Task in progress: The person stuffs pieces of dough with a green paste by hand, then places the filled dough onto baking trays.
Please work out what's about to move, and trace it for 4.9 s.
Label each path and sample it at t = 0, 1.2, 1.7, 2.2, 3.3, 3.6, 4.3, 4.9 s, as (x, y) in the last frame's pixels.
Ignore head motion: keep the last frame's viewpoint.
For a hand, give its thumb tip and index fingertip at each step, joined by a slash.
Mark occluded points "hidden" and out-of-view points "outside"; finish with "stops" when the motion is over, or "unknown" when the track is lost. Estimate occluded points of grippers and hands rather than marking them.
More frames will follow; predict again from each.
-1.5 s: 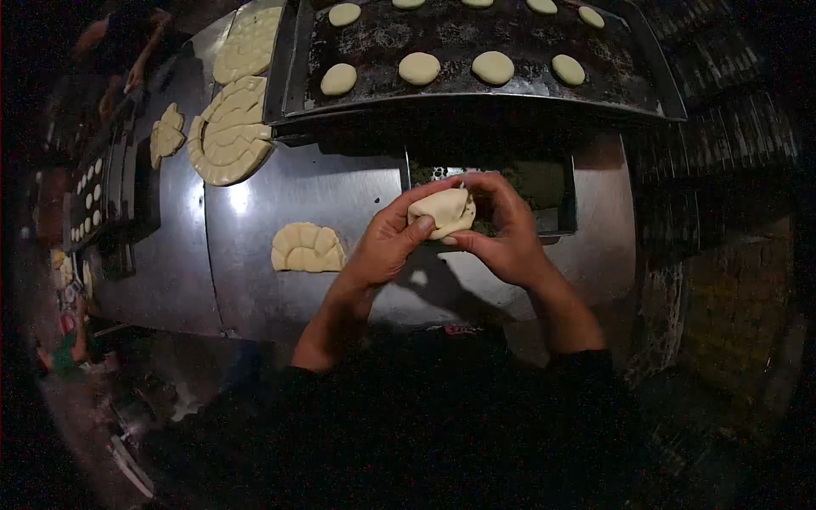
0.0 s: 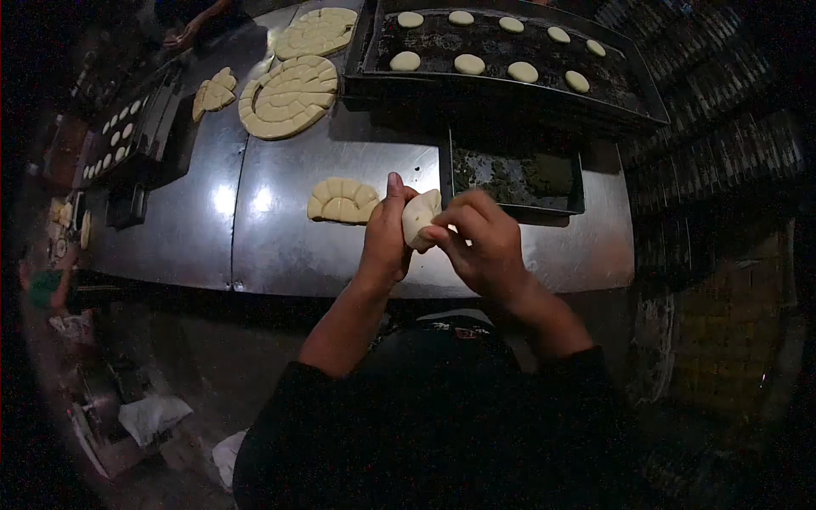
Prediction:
pale dough piece: (421, 218) hidden (462, 230) (610, 92) stops
pale dough piece: (316, 208) (316, 208) (298, 216) (255, 198) (419, 189) (399, 190) (443, 156) (499, 130)
left hand: (384, 177)/(420, 200) (295, 223)/(302, 225) (291, 213)/(287, 215) (250, 196)/(242, 193) (405, 174)/(417, 181) (392, 176)/(398, 184) (426, 138)/(440, 143) (501, 127)/(502, 125)
right hand: (426, 240)/(441, 220) (385, 225)/(391, 195) (470, 228)/(460, 214) (575, 81)/(576, 71) (445, 221)/(433, 197) (522, 153)/(524, 149) (512, 165)/(510, 161) (502, 165)/(508, 132)

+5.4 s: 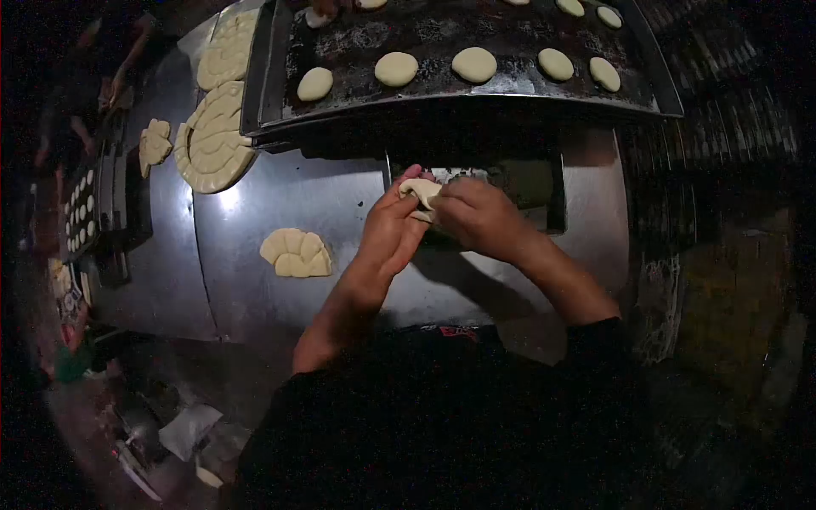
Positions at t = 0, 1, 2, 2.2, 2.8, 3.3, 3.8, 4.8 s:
pale dough piece: (422, 196) (376, 351) (334, 367) (333, 343) (367, 314) (385, 298) (662, 51) (642, 84)
pale dough piece: (270, 249) (270, 249) (270, 249) (270, 249) (270, 249) (270, 245) (186, 298) (309, 344)
left hand: (412, 186)/(420, 168) (364, 354)/(349, 302) (306, 308)/(356, 315) (334, 291)/(362, 296) (263, 315)/(264, 307) (281, 246)/(275, 254) (182, 292)/(182, 298) (255, 306)/(293, 306)
right hand: (445, 216)/(442, 197) (400, 344)/(403, 331) (337, 380)/(335, 362) (334, 363)/(329, 358) (340, 275)/(338, 249) (395, 296)/(390, 280) (668, 66)/(668, 51) (299, 334)/(318, 331)

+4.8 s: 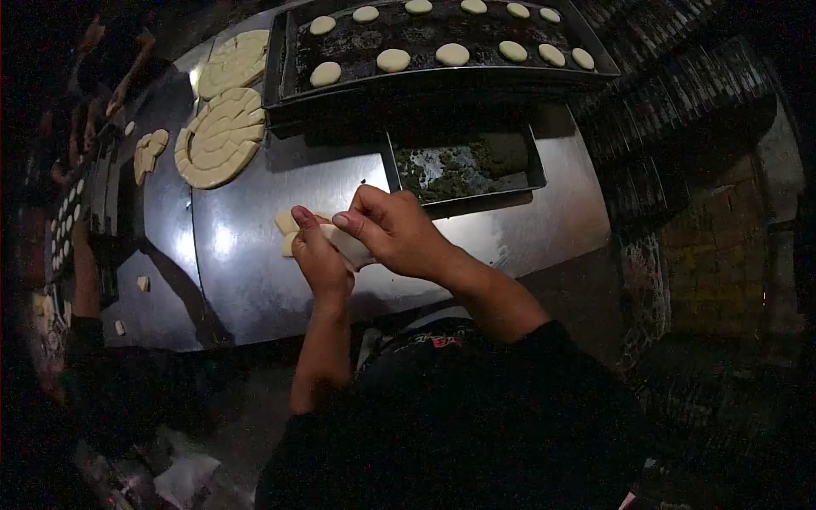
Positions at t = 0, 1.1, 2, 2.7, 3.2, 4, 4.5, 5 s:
pale dough piece: (347, 245) (357, 177) (427, 131) (446, 122) (448, 128) (332, 278) (338, 268) (386, 272)
left hand: (289, 213)/(324, 223) (335, 169)/(349, 164) (424, 125)/(417, 115) (443, 127)/(449, 113) (411, 142)/(420, 131) (262, 242)/(311, 228) (314, 227)/(364, 231) (279, 285)/(288, 284)
right hand: (344, 216)/(360, 220) (459, 153)/(456, 149) (456, 144)/(448, 117) (457, 137)/(464, 104) (449, 151)/(454, 135) (344, 289)/(355, 275) (352, 278)/(342, 268) (373, 246)/(375, 246)

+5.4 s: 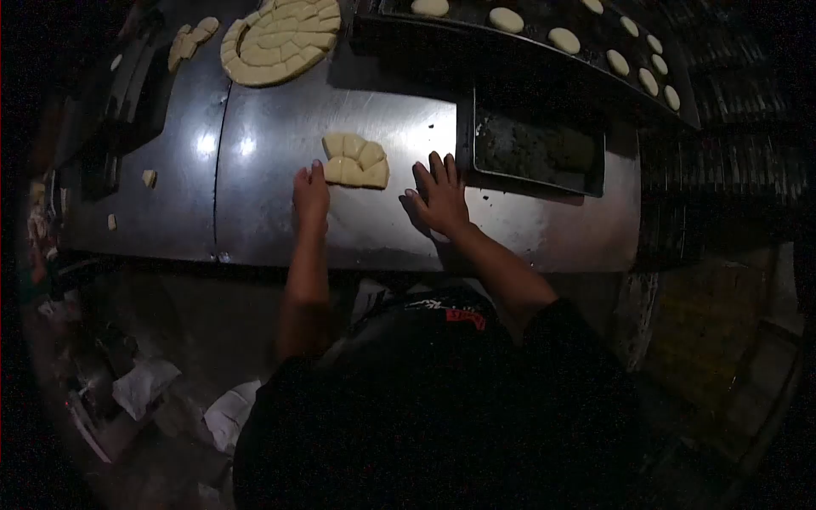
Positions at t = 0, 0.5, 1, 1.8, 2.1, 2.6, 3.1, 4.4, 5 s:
pale dough piece: (437, 202) (429, 169) outside stops
pale dough piece: (333, 171) (318, 187) (275, 168) (445, 187) (443, 151) (414, 130) (476, 136) (512, 99) (551, 126)
left hand: (309, 160)/(308, 166) (314, 181)/(304, 183) (266, 177)/(260, 159) (390, 134)/(418, 151) (432, 140)/(439, 143) (408, 121)/(415, 122) (450, 102)/(481, 119) (509, 90)/(510, 87) (556, 124)/(556, 100)
right hand: (411, 192)/(421, 164) (440, 169)/(426, 147) (364, 63)/(355, 28) (461, 172)/(476, 175) (472, 192)/(464, 159) (524, 119)/(525, 122) (523, 141)/(521, 124) (531, 105)/(532, 92) (557, 145)/(566, 127)

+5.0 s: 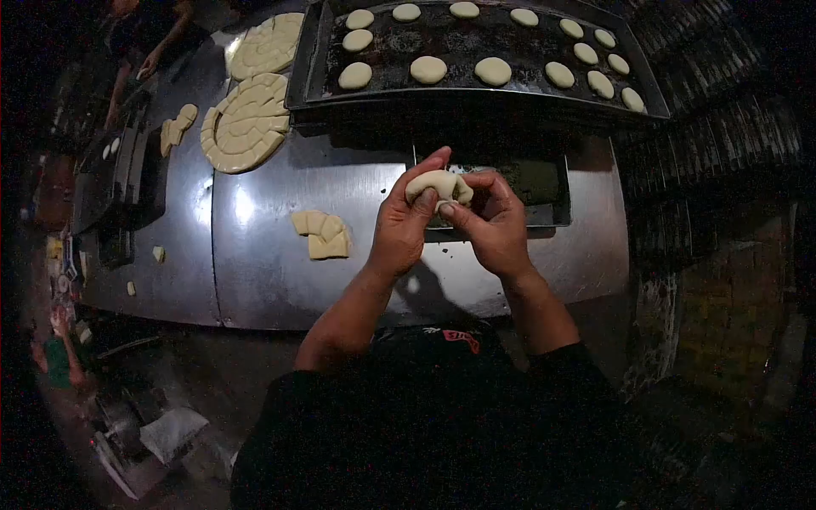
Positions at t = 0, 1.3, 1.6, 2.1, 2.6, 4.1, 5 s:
pale dough piece: (439, 190) (406, 299) (387, 285) (377, 296) (367, 288) (376, 208) (413, 37)
pale dough piece: (318, 247) (318, 247) (318, 247) (318, 247) (318, 247) (291, 281) (312, 270)
left hand: (434, 191)/(441, 160) (345, 313)/(369, 276) (307, 272)/(358, 239) (294, 278)/(356, 252) (333, 252)/(386, 265) (289, 274)/(284, 275) (279, 271)/(307, 264)
right hand: (445, 209)/(456, 185) (421, 309)/(422, 300) (386, 331)/(394, 317) (371, 329)/(376, 318) (349, 319)/(345, 302) (384, 215)/(371, 194) (298, 283)/(308, 268)

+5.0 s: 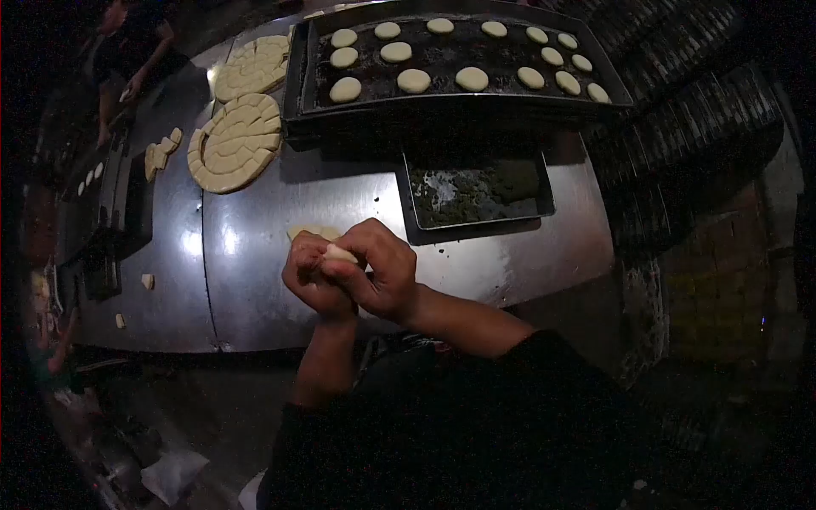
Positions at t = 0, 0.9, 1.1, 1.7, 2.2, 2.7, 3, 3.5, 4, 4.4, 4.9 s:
pale dough piece: (338, 255) (357, 216) (360, 201) (377, 214) (451, 155) (433, 163) (421, 200) (433, 188) (442, 131) (451, 152) (411, 219)
left hand: (308, 255)/(328, 254) (346, 213)/(352, 211) (350, 196)/(355, 196) (353, 205)/(370, 205) (430, 147)/(448, 154) (422, 158)/(432, 152) (405, 191)/(421, 183) (417, 185)/(436, 171) (421, 134)/(431, 137) (427, 152)/(432, 148) (367, 201)/(392, 208)
right hand: (330, 263)/(339, 248) (493, 200)/(497, 196) (492, 198)/(490, 199) (468, 189)/(471, 188) (458, 170)/(455, 155) (459, 183)/(441, 157) (434, 195)/(430, 180) (442, 200)/(455, 170) (440, 156)/(443, 141) (460, 169)/(458, 146) (421, 234)/(424, 222)

